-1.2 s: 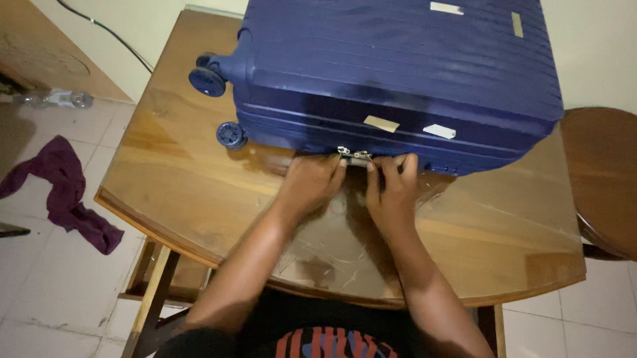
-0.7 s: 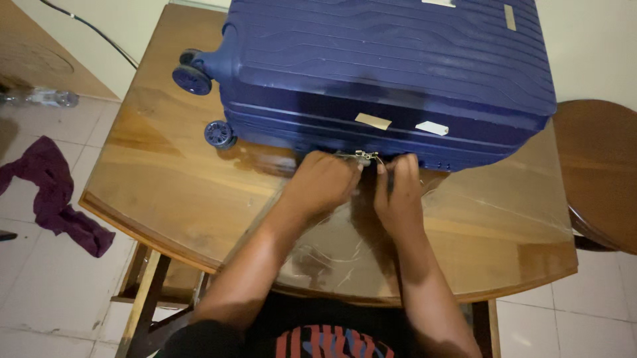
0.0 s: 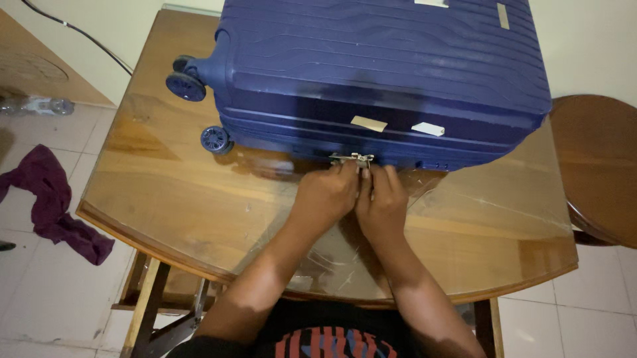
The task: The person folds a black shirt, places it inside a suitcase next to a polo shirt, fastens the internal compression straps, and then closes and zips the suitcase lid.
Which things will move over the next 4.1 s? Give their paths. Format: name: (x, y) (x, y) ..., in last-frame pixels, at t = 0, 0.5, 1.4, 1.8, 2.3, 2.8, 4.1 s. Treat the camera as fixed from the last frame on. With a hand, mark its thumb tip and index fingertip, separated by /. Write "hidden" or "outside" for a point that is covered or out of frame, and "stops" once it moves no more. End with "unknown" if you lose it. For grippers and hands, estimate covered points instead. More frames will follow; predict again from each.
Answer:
left hand: (356, 172)/(351, 174) (357, 175)/(351, 176) (234, 144)/(235, 141) (258, 124)/(212, 98) (271, 123)/(212, 101) (348, 129)/(346, 78) (364, 132)/(363, 73)
right hand: (365, 171)/(365, 171) (363, 174)/(361, 168) (466, 157)/(492, 153) (513, 151)/(525, 131) (510, 147)/(528, 134) (413, 126)/(454, 82) (383, 131)/(410, 82)

